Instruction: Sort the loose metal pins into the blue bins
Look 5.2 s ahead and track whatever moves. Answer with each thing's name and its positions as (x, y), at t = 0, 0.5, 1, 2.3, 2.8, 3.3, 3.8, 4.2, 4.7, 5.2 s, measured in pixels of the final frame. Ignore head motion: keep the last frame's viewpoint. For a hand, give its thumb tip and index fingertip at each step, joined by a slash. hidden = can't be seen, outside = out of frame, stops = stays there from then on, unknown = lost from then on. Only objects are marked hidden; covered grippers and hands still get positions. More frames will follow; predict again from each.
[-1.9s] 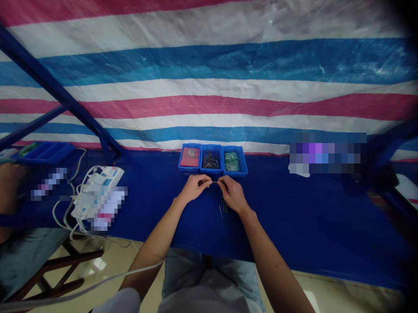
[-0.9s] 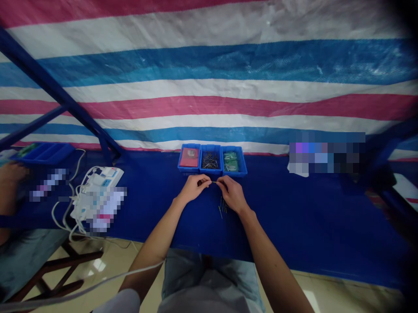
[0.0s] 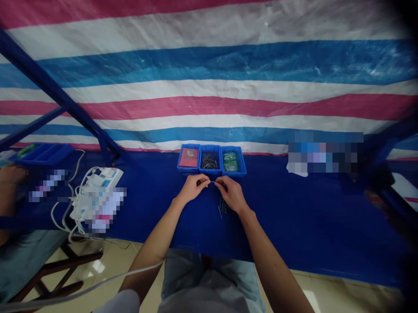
thin dark metal pin: (212, 182) (213, 182) (213, 182) (213, 182) (213, 179) (203, 169) hidden hidden hidden hidden
thin dark metal pin: hidden hidden hidden hidden hidden hidden hidden (220, 199) (217, 199) (216, 187)
left hand: (210, 181)/(211, 183) (211, 181)/(211, 183) (211, 181)/(211, 183) (211, 182)/(210, 183) (208, 179)/(209, 180) (203, 172)/(201, 167) (211, 184)/(211, 183) (210, 182)/(211, 182) (211, 185)/(212, 184) (216, 189)/(216, 189)
right hand: (217, 183)/(215, 184) (218, 182)/(215, 184) (218, 181)/(217, 187) (217, 182)/(222, 191) (220, 180)/(220, 189) (221, 179)/(222, 188) (220, 194)/(217, 193) (222, 197)/(217, 198) (221, 193)/(219, 196) (219, 185)/(217, 186)

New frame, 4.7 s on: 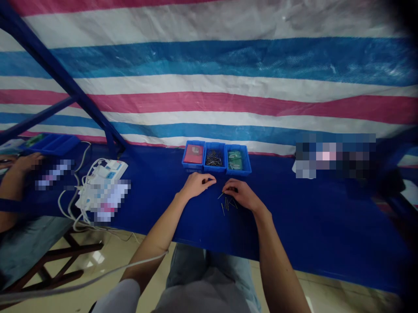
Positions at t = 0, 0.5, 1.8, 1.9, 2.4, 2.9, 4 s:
thin dark metal pin: (221, 196) (220, 184) (218, 181) stops
right hand: (225, 190)/(223, 193) (224, 182)/(222, 183) (221, 182)/(219, 186) (220, 182)/(219, 186) (221, 181)/(218, 183) (220, 181)/(220, 185) (222, 180)/(217, 182)

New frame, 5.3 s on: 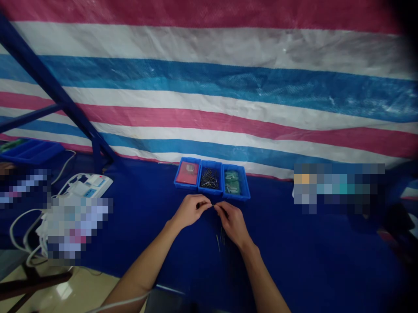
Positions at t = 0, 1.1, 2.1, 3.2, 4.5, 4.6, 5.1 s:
thin dark metal pin: (213, 205) (213, 206) (214, 205) (202, 187) hidden hidden hidden
thin dark metal pin: (218, 243) (218, 243) (218, 243) (218, 243) (218, 239) (218, 239) (215, 209)
left hand: (211, 204)/(211, 208) (211, 204)/(210, 207) (211, 204)/(212, 206) (202, 191)/(202, 185) (218, 237)/(216, 238) (219, 236)/(217, 236) (215, 209)/(215, 209)
right hand: (217, 207)/(213, 210) (217, 207)/(215, 208) (219, 205)/(219, 213) (221, 203)/(221, 213) (229, 199)/(227, 207) (229, 199)/(227, 207) (218, 208)/(216, 209)

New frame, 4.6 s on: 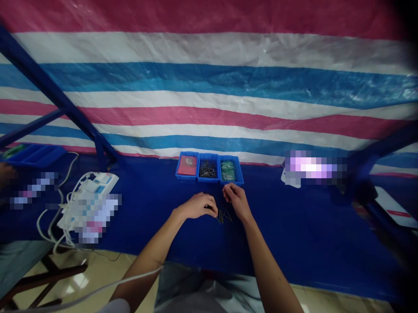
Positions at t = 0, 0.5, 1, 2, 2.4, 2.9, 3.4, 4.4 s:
thin dark metal pin: (217, 218) (214, 194) stops
left hand: (218, 216)/(216, 217) (213, 195)/(214, 194) (214, 195)/(214, 193) (214, 194)/(214, 191) (215, 195)/(214, 195) (214, 193)/(214, 197) stops
right hand: (225, 185)/(224, 192) (216, 194)/(214, 194) (216, 193)/(214, 194) (217, 193)/(214, 194) (217, 194)/(213, 193) (216, 194)/(214, 194) (215, 195)/(213, 195) (217, 191)/(220, 201)

